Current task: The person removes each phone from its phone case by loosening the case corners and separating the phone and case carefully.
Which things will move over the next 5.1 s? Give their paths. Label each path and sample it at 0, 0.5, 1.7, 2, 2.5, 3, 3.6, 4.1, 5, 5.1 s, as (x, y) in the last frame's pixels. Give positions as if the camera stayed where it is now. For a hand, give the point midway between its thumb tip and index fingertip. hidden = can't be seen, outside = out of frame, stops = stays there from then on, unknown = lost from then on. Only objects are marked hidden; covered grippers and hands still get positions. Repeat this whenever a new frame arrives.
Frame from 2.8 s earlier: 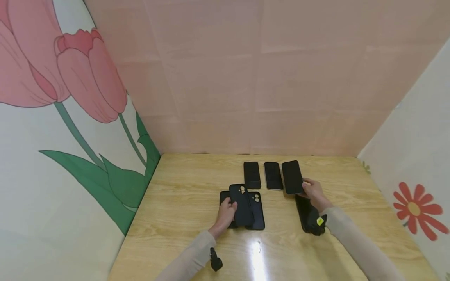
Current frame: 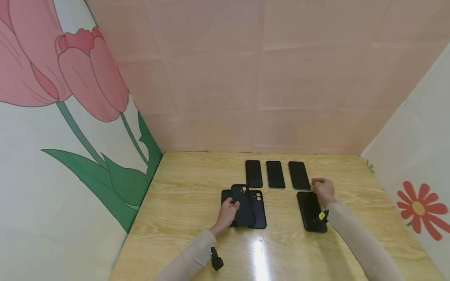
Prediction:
black phone case: (243, 205) (248, 205) (276, 209) (278, 208) (281, 209) (282, 211) (281, 215) stops
left hand: (245, 200) (251, 199) (279, 203) (280, 203) (280, 211) (282, 207) (278, 211) (270, 212) (264, 213) (264, 213)
right hand: (324, 183) (324, 189) (325, 199) (326, 199) (326, 199) (326, 199) (321, 201) (322, 200) (328, 190) (326, 188)

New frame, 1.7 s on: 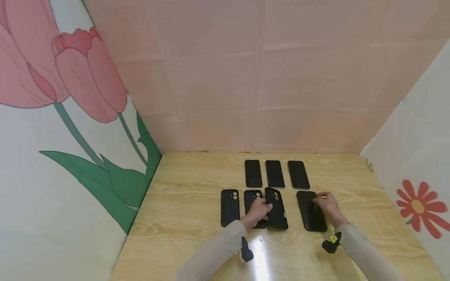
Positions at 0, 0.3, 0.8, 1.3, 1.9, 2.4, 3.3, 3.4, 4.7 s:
black smartphone with silver edge: (311, 211) (311, 211) (311, 211) (311, 211) (311, 211) (312, 211) (312, 208) (310, 205) (269, 206)
black phone case: (311, 211) (311, 211) (311, 211) (311, 211) (311, 211) (312, 211) (312, 208) (310, 205) (269, 206)
left hand: (279, 203) (280, 202) (280, 211) (282, 207) (278, 210) (270, 212) (264, 212) (264, 212) (274, 209)
right hand: (325, 198) (325, 198) (326, 198) (326, 198) (321, 200) (322, 199) (328, 190) (325, 187) (282, 188)

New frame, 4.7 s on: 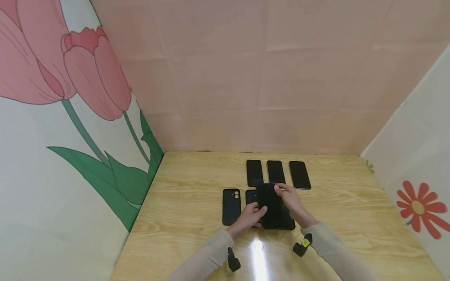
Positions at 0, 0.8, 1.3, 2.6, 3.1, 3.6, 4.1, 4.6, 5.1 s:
black smartphone with silver edge: (270, 205) (260, 205) (258, 206) (255, 202) (251, 194) stops
black phone case: (270, 205) (260, 205) (258, 207) (255, 203) (251, 194) stops
left hand: (275, 208) (261, 205) (261, 201) (260, 199) (256, 197) (259, 196) (264, 198) (260, 198) (257, 199)
right hand: (283, 187) (277, 188) (276, 190) (274, 187) (267, 191) (268, 195) (274, 198) (275, 200) (271, 201)

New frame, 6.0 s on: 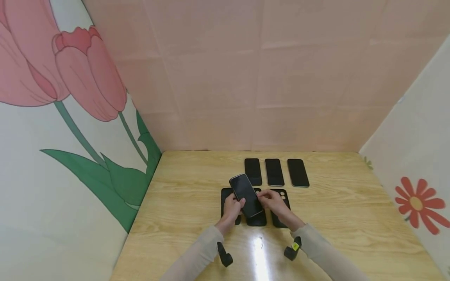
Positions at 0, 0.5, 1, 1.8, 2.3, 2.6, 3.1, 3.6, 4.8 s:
black smartphone with silver edge: (246, 195) (247, 196) (248, 197) (248, 196) (249, 196) (253, 195) (256, 197) (263, 194) (296, 180)
black phone case: (246, 196) (247, 197) (248, 197) (247, 197) (248, 198) (244, 203) (246, 204) (249, 203) (252, 206)
left hand: (253, 198) (253, 199) (254, 200) (255, 198) (254, 199) (252, 200) (255, 202) (254, 203) (257, 207)
right hand: (268, 197) (266, 201) (266, 203) (266, 201) (269, 201) (271, 199) (275, 201) (282, 199) (316, 185)

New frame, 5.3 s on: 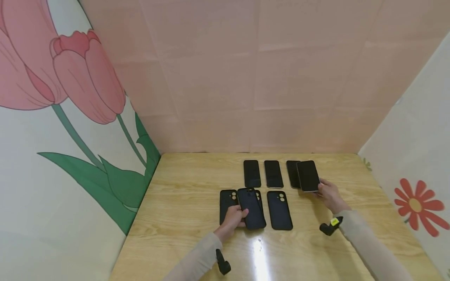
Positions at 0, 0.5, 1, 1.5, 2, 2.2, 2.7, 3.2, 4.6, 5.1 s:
black smartphone with silver edge: (309, 176) (322, 176) stops
black phone case: (252, 208) (252, 209) (253, 210) (254, 210) (257, 211) (257, 211) (257, 210) (262, 209) (297, 208) (304, 211)
left hand: (257, 210) (258, 211) (258, 211) (260, 212) (262, 212) (263, 213) (262, 212) (265, 208) (300, 208) (307, 210)
right hand: (327, 183) (337, 187) (344, 185) (344, 186) (344, 185) (343, 185) (343, 185) (338, 186) (346, 192) (349, 192)

